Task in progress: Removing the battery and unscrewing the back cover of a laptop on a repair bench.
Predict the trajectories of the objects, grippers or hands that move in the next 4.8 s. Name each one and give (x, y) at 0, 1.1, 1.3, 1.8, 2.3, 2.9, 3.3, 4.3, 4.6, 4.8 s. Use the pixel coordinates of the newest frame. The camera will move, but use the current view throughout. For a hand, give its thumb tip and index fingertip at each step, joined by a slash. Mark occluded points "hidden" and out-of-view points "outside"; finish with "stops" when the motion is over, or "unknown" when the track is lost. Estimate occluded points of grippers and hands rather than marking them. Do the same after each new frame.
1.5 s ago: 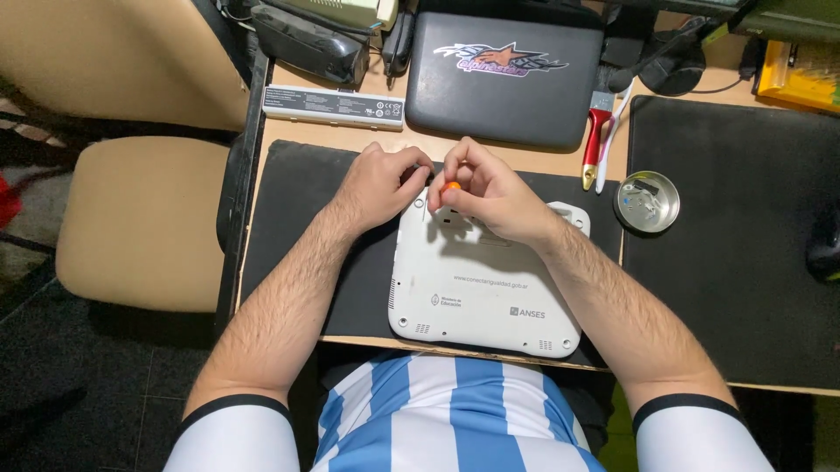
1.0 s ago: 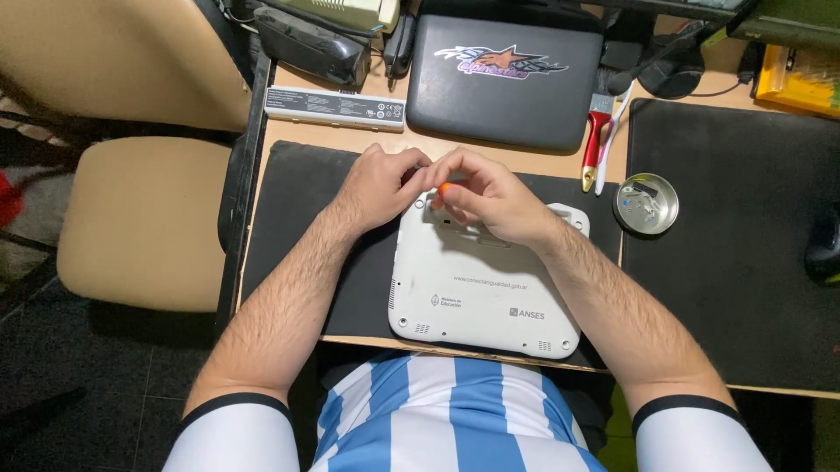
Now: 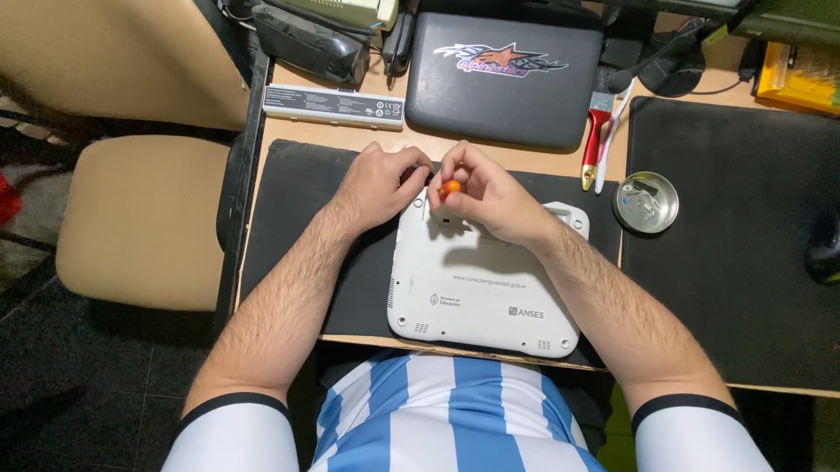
red and orange screwdriver: (450, 189) (457, 173) (458, 172) (502, 177) (718, 176) (725, 196) (633, 322) (604, 351) (606, 355) (598, 352)
left hand: (426, 169)/(426, 167) (424, 170)/(426, 168) (424, 169)/(427, 167) (425, 169)/(428, 167) (420, 166)/(424, 172) (430, 171)/(435, 169) (452, 193)/(448, 186) (483, 243)/(481, 235) (479, 259)/(478, 252) (460, 304)/(467, 280)
right hand: (440, 200)/(437, 179) (446, 175)/(430, 174) (447, 173)/(432, 173) (510, 157)/(492, 165) (690, 170)/(687, 175) (700, 192)/(693, 188) (598, 324)/(689, 307) (583, 343)/(596, 344) (591, 355)/(618, 353) (595, 362)/(595, 357)

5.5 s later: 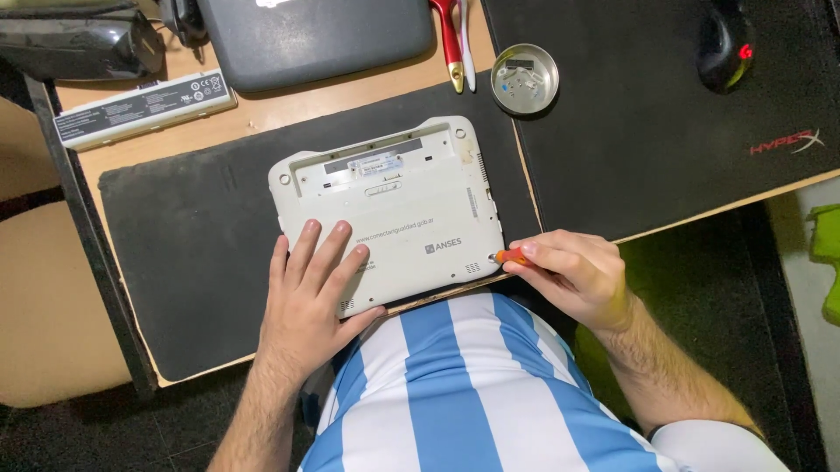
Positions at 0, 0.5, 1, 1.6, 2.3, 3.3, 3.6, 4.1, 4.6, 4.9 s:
red and orange screwdriver: (513, 257) (512, 261) (513, 257) (517, 233) (514, 232) (518, 240) (520, 245) (513, 244) (519, 238) (518, 234)
left hand: (384, 309)/(367, 247) (383, 311)/(366, 248) (382, 310)/(365, 248) (381, 301)/(355, 237) (341, 278)/(312, 256) stops
right hand: (507, 261)/(516, 249) (515, 268)/(515, 255) (526, 268)/(521, 263) (541, 216)/(506, 226) (534, 217)/(507, 225) (522, 248)/(518, 233) (518, 256)/(519, 240) (521, 247)/(503, 240) (536, 227)/(504, 218) (535, 222)/(499, 230)

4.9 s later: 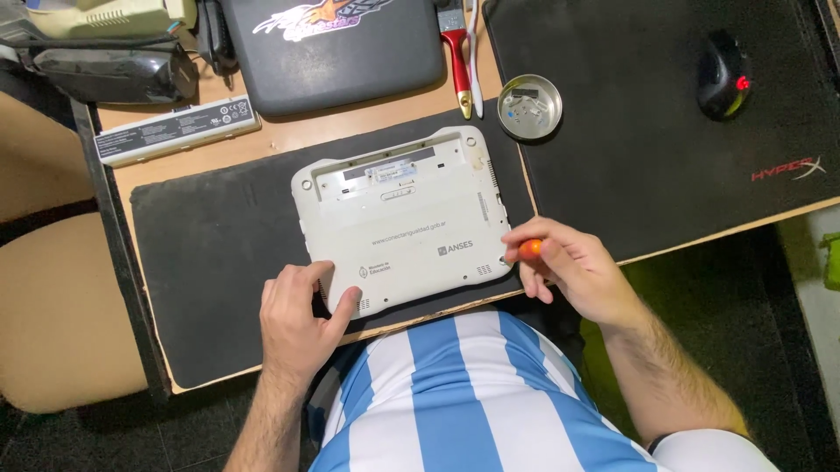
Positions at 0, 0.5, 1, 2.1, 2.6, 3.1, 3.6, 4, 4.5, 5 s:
red and orange screwdriver: (528, 250) (530, 259) (524, 250) (530, 249) (532, 249) (540, 248) (607, 152) (601, 95) (507, 243) (484, 274)
right hand: (544, 239)/(509, 247) (526, 269)/(525, 247) (545, 241)/(510, 245) (533, 255)/(525, 238) (535, 259)/(527, 239) (544, 258)/(535, 238) (592, 146)/(610, 137) (582, 92)/(589, 92) (488, 262)/(526, 214) (466, 277)/(489, 266)

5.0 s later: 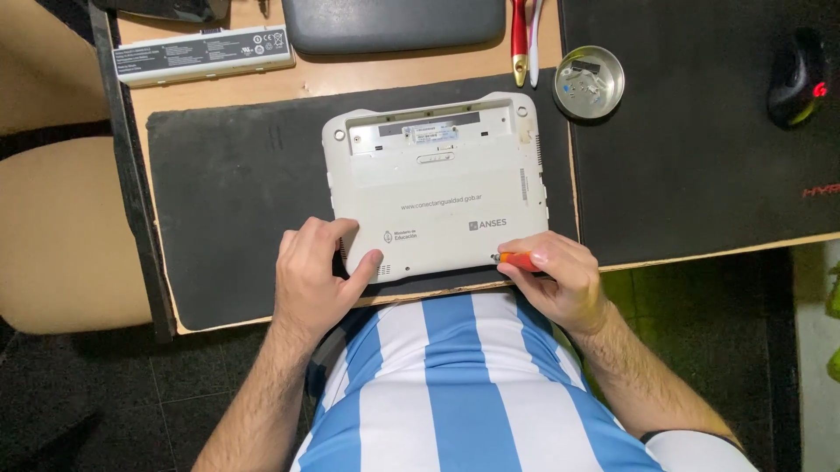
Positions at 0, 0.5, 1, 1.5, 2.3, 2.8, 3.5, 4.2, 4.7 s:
right hand: (497, 259)/(528, 252) (497, 266)/(509, 264) (505, 273)/(511, 264) (527, 274)/(510, 272) (520, 266)/(505, 267) (518, 273)/(506, 242) (529, 254)/(492, 251) (518, 267)/(500, 267) (531, 254)/(492, 244)

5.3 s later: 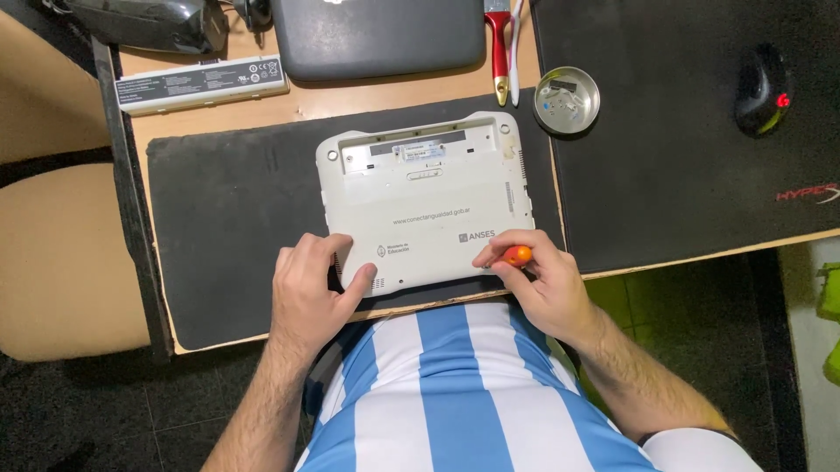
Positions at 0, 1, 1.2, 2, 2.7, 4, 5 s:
red and orange screwdriver: (512, 257) (642, 68) (618, 97) (405, 283) (401, 282) (402, 306) (399, 290)
right hand: (490, 264)/(490, 242) (610, 74)/(625, 67) (572, 96)/(585, 102) (402, 285)/(401, 273) (398, 281)/(379, 265) (396, 319)/(386, 294) (402, 282)/(382, 294)

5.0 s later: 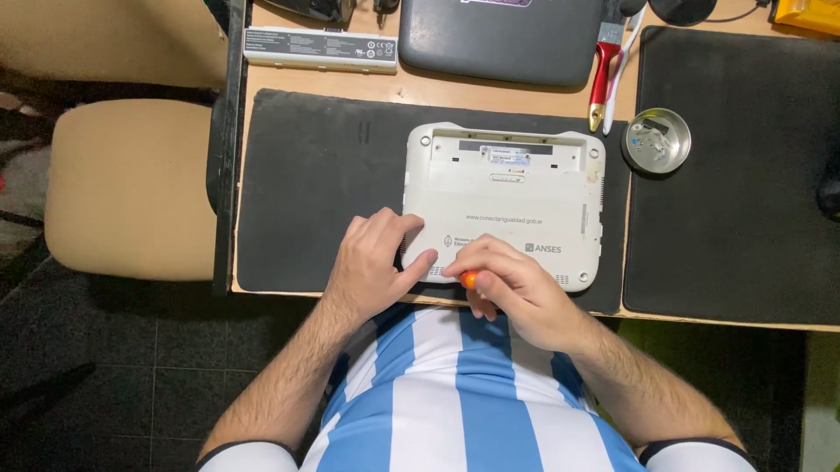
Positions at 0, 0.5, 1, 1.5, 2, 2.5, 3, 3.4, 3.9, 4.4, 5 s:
red and orange screwdriver: (470, 279) (474, 278) (471, 281) (471, 268) (475, 281) (474, 268) (505, 261) (732, 135) (696, 164) (435, 252) (418, 260)
left hand: (431, 251)/(421, 224) (432, 251)/(422, 224) (432, 252)/(422, 223) (433, 253)/(423, 224) (433, 254)/(422, 225) (433, 253)/(422, 224) (433, 252)/(422, 223) (427, 246)/(419, 231) (417, 262)/(413, 237) (426, 278)/(416, 235) (426, 277)/(418, 235)
right hand: (476, 273)/(451, 280) (466, 295)/(466, 268) (461, 288)/(456, 281) (480, 261)/(448, 268) (456, 299)/(467, 272) (456, 277)/(451, 258) (494, 267)/(490, 251) (692, 127)/(698, 132) (659, 158)/(656, 156) (431, 261)/(437, 234) (419, 268)/(423, 251)

